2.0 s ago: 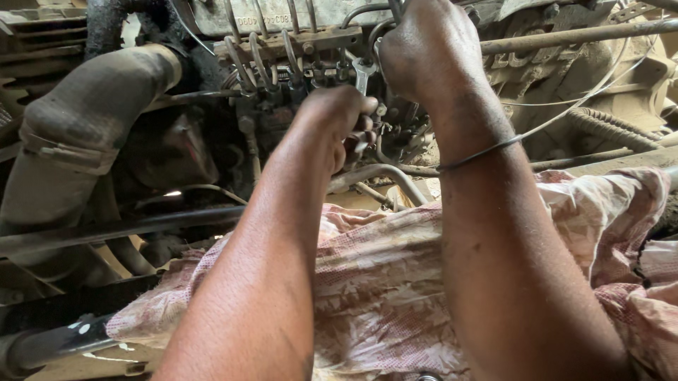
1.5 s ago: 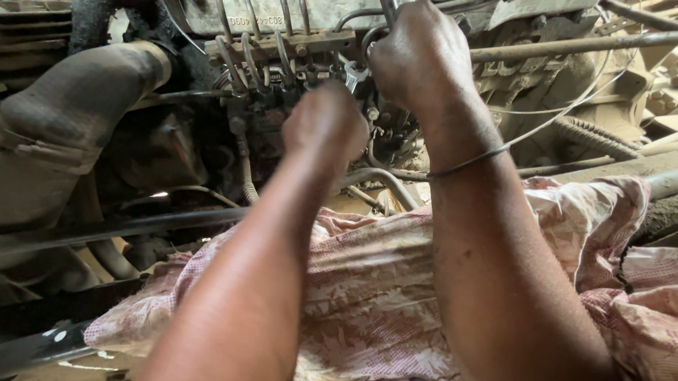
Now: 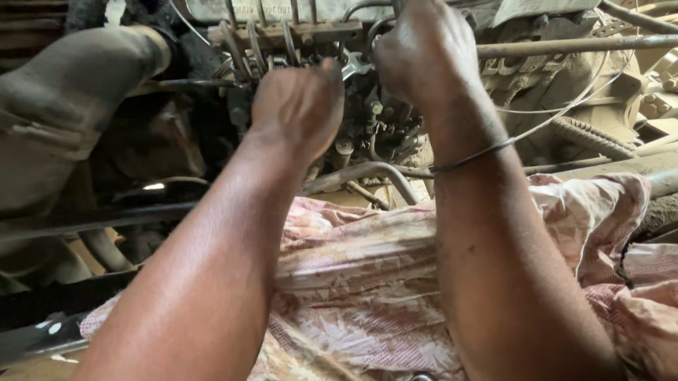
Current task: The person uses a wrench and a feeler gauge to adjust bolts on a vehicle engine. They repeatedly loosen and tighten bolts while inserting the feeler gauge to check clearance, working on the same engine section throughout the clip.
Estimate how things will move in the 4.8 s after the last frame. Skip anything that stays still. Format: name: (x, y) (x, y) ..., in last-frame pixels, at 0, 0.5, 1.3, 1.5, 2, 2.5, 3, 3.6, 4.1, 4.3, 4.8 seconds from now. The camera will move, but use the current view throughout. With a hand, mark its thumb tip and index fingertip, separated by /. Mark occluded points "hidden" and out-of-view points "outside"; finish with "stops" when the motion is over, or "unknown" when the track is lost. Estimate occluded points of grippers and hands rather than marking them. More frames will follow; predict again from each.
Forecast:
silver open-ended wrench: (315, 87) (335, 97) (383, 114) (386, 116) (382, 114) (381, 109) (383, 109) (385, 102) (382, 99) (384, 101) (377, 105)
left hand: (328, 65)/(325, 110) (343, 111)/(329, 113) (401, 91)/(399, 108) (401, 83)/(403, 99) (391, 85)/(395, 99) (386, 86)/(392, 97) (385, 87)/(392, 95) (406, 87)/(412, 101) (403, 68)/(411, 86) (413, 73)/(419, 92) (414, 83)/(419, 100)
right hand: (401, 41)/(403, 24) (396, 42)/(404, 40) (394, 39)/(401, 38) (393, 36)/(400, 35) (391, 46)/(400, 43) (392, 44)/(398, 29) (390, 51)/(401, 44) (389, 46)/(399, 39) (388, 47)/(398, 40) (388, 46)/(396, 38) (391, 42)/(396, 32)

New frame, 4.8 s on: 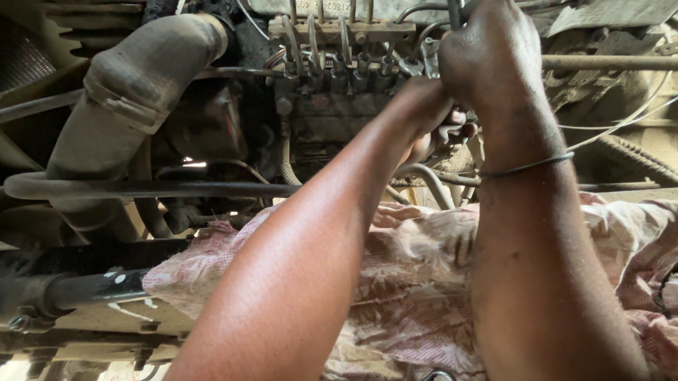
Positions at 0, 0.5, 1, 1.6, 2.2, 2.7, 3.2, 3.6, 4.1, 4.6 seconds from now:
silver open-ended wrench: (432, 102) (419, 104) (430, 90) (426, 102) (419, 110) (427, 103) stops
long offset ring spanner: (439, 377) (439, 377) (439, 377) (439, 377) (439, 377) (439, 377) (402, 379) (503, 222) (537, 182) (521, 181)
left hand: (475, 83)/(477, 101) (455, 99)/(455, 107) (432, 84)/(444, 96) (431, 97)/(439, 112) (433, 98)/(446, 103) (435, 98)/(441, 98) (440, 102)/(445, 106) (436, 104)/(442, 110) (436, 104)/(441, 109) (439, 99)/(445, 100)
right hand: (460, 39)/(465, 30) (460, 42)/(459, 33) (456, 44)/(459, 43) (455, 43)/(460, 49) (453, 70)/(456, 88) (373, 264)/(383, 293) outside/(376, 373) (529, 246)/(521, 227) (548, 192)/(530, 177) (538, 184)/(524, 179)

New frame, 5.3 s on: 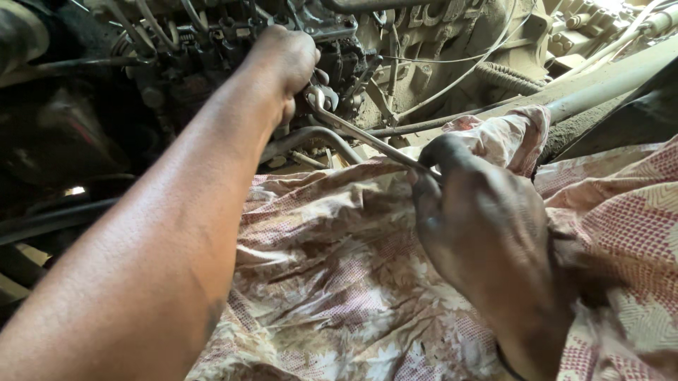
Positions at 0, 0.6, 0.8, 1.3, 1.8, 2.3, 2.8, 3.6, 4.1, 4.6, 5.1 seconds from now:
silver open-ended wrench: (304, 62) (297, 62) (298, 59) (292, 63) (291, 65) (290, 65) (286, 67) (287, 68) (280, 70) (273, 69) (271, 67)
long offset ring spanner: (408, 162) (402, 163) (395, 164) (350, 179) (364, 177) (362, 178) (359, 182) (336, 191) (313, 197) (285, 195) (264, 197)
left hand: (306, 60)/(314, 67) (311, 69)/(320, 76) (314, 67)/(323, 78) (304, 66)/(311, 81) (310, 60)/(315, 79) (310, 74)/(308, 89) (302, 52)/(306, 84) (305, 56)/(308, 82) (297, 62)/(298, 85) (287, 69)/(286, 87) (283, 66)/(278, 82)
right hand: (416, 173)/(426, 166) (428, 183)/(417, 172) (424, 192)/(416, 172) (379, 245)/(379, 203) (383, 204)/(371, 228) (385, 209)/(374, 230) (390, 202)/(393, 234) (345, 211)/(370, 262) (319, 210)/(320, 237) (283, 209)/(275, 256) (244, 209)/(225, 242)

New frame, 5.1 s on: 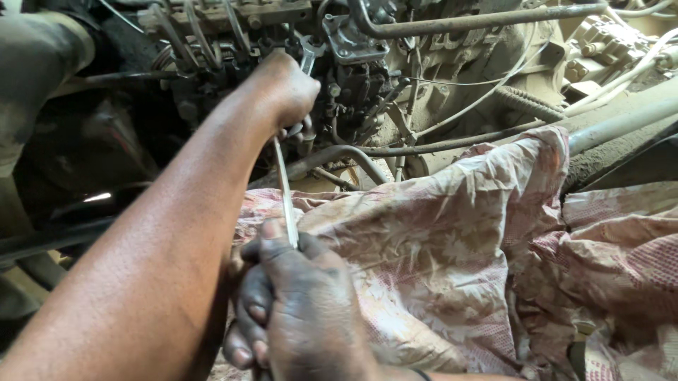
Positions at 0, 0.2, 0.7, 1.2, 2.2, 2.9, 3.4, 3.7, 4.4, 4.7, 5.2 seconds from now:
silver open-ended wrench: (301, 88) (298, 86) (301, 79) (309, 78) (303, 77) (302, 82) (302, 78) (300, 75) (307, 88) (309, 81) (303, 73)
long offset ring spanner: (289, 212) (281, 213) (306, 211) (311, 213) (313, 210) (295, 216) (275, 208) (268, 198) (234, 177) (243, 179) (278, 192)
left hand: (313, 87)/(306, 101) (316, 84)/(304, 101) (307, 80)/(310, 93) (309, 77)/(315, 89) (305, 66)/(314, 92) (310, 71)/(313, 96) (313, 67)/(313, 92) (301, 45)/(312, 71) (307, 101)/(303, 120) (299, 111)/(289, 125) (296, 90)/(303, 105)
right hand: (275, 224)/(254, 255) (255, 225)/(240, 250) (299, 277)/(293, 221) (273, 302)/(307, 229) (265, 335)/(274, 303) (216, 321)/(237, 314) (168, 315)/(208, 324) (109, 274)/(162, 290) (101, 150)/(157, 201) (109, 181)/(165, 230) (173, 300)/(208, 312)

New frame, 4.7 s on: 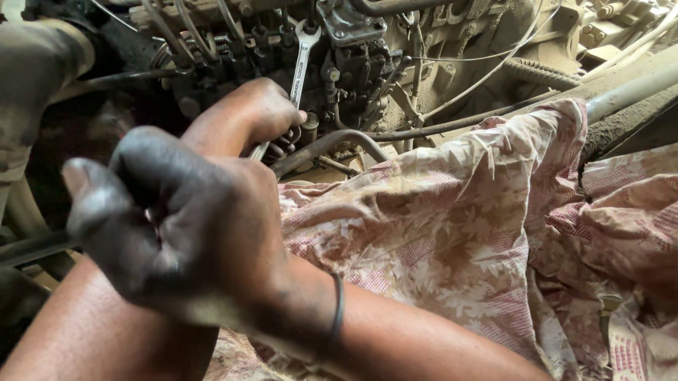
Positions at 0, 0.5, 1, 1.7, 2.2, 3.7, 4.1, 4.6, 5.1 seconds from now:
silver open-ended wrench: (299, 76) (291, 69) (287, 69) (288, 70) (289, 68) (299, 95) (297, 85) (297, 85) (287, 79)
long offset ring spanner: (230, 178) (266, 189) (308, 193) (277, 200) (270, 199) (218, 183) (225, 175) (260, 206) (262, 204)
left hand: (290, 108)/(281, 123) (285, 87)/(295, 101) (284, 77)/(296, 92) (283, 76)/(292, 92) (287, 77)/(296, 95) (299, 80)/(298, 100) (307, 122)/(295, 131) (311, 119)/(296, 136) (294, 91)/(286, 116)
right hand: (89, 187)/(153, 234) (163, 304)/(200, 315) (271, 288)/(296, 294) (214, 308)/(240, 315) (187, 339)/(225, 333) (39, 253)/(52, 218) (92, 213)/(96, 159) (362, 256)/(380, 200) (275, 276)/(260, 265)

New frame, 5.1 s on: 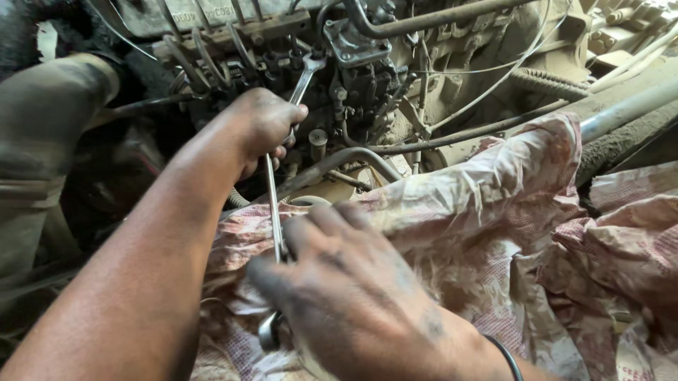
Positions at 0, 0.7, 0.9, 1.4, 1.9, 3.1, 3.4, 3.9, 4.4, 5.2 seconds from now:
silver open-ended wrench: (297, 97) (302, 96) (299, 98) (303, 105) (310, 104) (329, 107) (333, 104) (331, 101) (338, 95) (332, 95)
long offset ring spanner: (275, 222) (290, 222) (325, 207) (507, 57) (446, 41) (422, 64) (417, 63) (414, 60) (410, 60) (403, 58)
left hand: (304, 109)/(297, 133) (308, 115)/(306, 131) (309, 119)/(311, 128) (316, 124)/(313, 140) (308, 116)/(316, 128) (329, 101)/(344, 104) (329, 99)/(343, 99) (326, 94)/(339, 91) (327, 82)/(338, 90) (324, 80)/(334, 91)
right hand: (288, 296)/(274, 285) (272, 315)/(292, 282) (279, 205)/(266, 194) (512, 23)/(446, 67) outside/(444, 24) (427, 18)/(412, 41) (423, 17)/(407, 45) (421, 14)/(404, 46) (417, 12)/(402, 46) (401, 20)/(397, 28)

